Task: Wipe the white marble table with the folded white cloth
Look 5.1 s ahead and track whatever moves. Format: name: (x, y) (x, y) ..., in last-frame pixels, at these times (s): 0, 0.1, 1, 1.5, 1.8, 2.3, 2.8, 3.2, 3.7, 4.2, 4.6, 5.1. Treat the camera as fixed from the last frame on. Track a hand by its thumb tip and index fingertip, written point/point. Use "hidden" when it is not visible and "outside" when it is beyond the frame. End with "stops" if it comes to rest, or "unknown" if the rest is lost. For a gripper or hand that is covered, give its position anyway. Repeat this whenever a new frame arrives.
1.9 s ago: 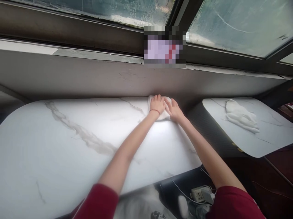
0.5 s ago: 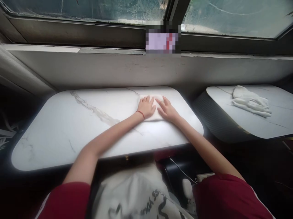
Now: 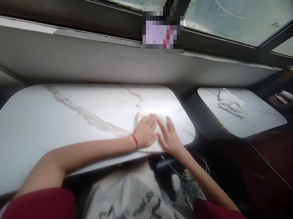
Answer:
folded white cloth: (152, 131) (150, 128) (121, 98) (120, 99) (114, 114) (100, 151) (96, 136) (98, 103) (96, 95) (89, 108) (47, 155) (49, 125)
left hand: (157, 133)/(156, 119) (154, 129)/(153, 115) (124, 96)/(121, 88) (123, 98)/(120, 89) (115, 114)/(113, 103) (101, 152)/(95, 137) (96, 136)/(92, 123) (98, 103)/(94, 94) (96, 94)/(92, 86) (89, 109)/(87, 98) (46, 155)/(47, 135) (49, 125)/(50, 111)
right hand: (157, 134)/(158, 119) (154, 130)/(154, 114) (124, 97)/(123, 88) (124, 99)/(122, 89) (116, 116)/(114, 101) (108, 156)/(91, 145) (101, 143)/(85, 131) (99, 108)/(91, 97) (96, 98)/(90, 87) (88, 114)/(83, 101) (45, 168)/(32, 147) (47, 134)/(40, 117)

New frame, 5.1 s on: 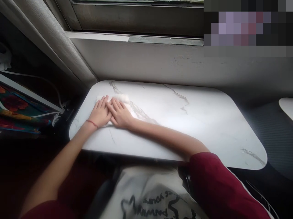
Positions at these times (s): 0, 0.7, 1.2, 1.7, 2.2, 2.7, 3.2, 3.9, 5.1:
folded white cloth: (111, 109) (112, 90) (106, 95) (97, 126) (111, 119) (129, 94) (143, 92) (174, 105) (179, 92)
left hand: (112, 109)/(112, 99) (111, 89)/(112, 82) (103, 95)/(105, 87) (95, 126)/(95, 114) (113, 122)/(108, 111) (130, 96)/(128, 87) (144, 93)/(142, 85) (175, 105)/(173, 95) (180, 91)/(178, 84)
right hand: (110, 116)/(107, 103) (110, 94)/(107, 84) (103, 100)/(100, 89) (97, 134)/(91, 120) (114, 128)/(108, 117) (130, 101)/(126, 90) (144, 98)/(141, 88) (177, 111)/(172, 99) (182, 96)/(177, 85)

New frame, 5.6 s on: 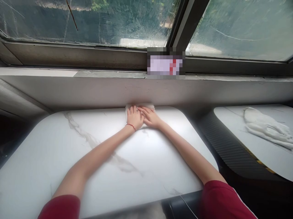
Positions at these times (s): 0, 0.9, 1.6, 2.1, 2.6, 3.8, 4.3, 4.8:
folded white cloth: (141, 116) (141, 118) (184, 160) (191, 141) (172, 117) (163, 120) (158, 142) (157, 164)
left hand: (141, 114)/(139, 108) (141, 117)/(139, 110) (188, 165)/(181, 144) (195, 146)/(189, 130) (174, 119)/(169, 110) (164, 121)/(161, 113) (160, 144)/(156, 131) (159, 167)/(156, 147)
right hand: (143, 118)/(137, 109) (143, 122)/(138, 112) (191, 168)/(184, 153) (196, 147)/(188, 132) (175, 120)/(168, 111) (166, 122)/(159, 113) (161, 146)/(155, 133) (160, 171)/(155, 155)

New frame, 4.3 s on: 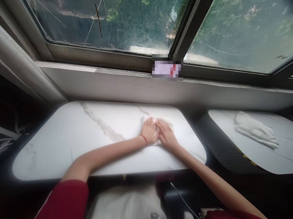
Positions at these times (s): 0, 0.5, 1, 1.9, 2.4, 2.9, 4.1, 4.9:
folded white cloth: (157, 130) (155, 145) (149, 121) (145, 110) (143, 113) (145, 143) (126, 111) (122, 112)
left hand: (159, 132)/(156, 122) (157, 149)/(155, 134) (149, 123)/(148, 114) (145, 111)/(143, 105) (144, 114)/(142, 107) (146, 145)/(144, 132) (125, 113)/(125, 105) (122, 113)/(121, 106)
right hand: (160, 134)/(155, 122) (157, 151)/(154, 135) (151, 125)/(146, 114) (147, 112)/(142, 104) (146, 115)/(142, 107) (148, 149)/(142, 133) (126, 114)/(123, 106) (124, 114)/(120, 107)

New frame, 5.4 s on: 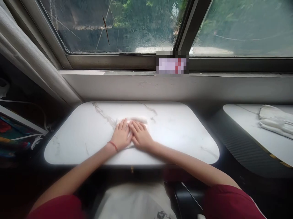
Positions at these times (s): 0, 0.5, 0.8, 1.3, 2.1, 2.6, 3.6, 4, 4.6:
folded white cloth: (131, 131) (122, 146) (115, 142) (105, 125) (104, 108) (104, 111) (65, 140) (87, 114) (101, 110)
left hand: (131, 132)/(130, 122) (121, 147)/(122, 135) (113, 144)/(116, 133) (103, 126)/(104, 118) (102, 108)/(102, 103) (103, 112)/(103, 106) (64, 142)/(66, 131) (85, 117)/(85, 110) (99, 112)/(99, 106)
right hand: (132, 136)/(128, 124) (122, 154)/(118, 137) (115, 150)/(111, 134) (104, 129)/(101, 119) (104, 109)/(100, 104) (104, 115)/(101, 107) (63, 148)/(61, 133) (85, 120)/(83, 111) (100, 116)/(97, 107)

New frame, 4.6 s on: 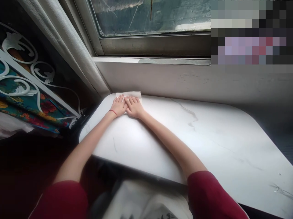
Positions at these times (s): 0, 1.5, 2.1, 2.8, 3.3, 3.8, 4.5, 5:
folded white cloth: (128, 102) (155, 103) (156, 104) (166, 153) (168, 127) (172, 106) (173, 105) (184, 139)
left hand: (126, 104)/(126, 97) (154, 104)/(152, 97) (155, 106)/(153, 98) (164, 159)/(164, 140) (167, 131)/(166, 117) (172, 108)/(170, 99) (174, 106)/(171, 99) (183, 140)/(181, 127)
right hand: (126, 108)/(124, 98) (155, 108)/(152, 98) (156, 109)/(153, 99) (162, 170)/(160, 145) (165, 137)/(164, 120) (172, 112)/(169, 100) (174, 111)/(171, 99) (184, 148)/(184, 129)

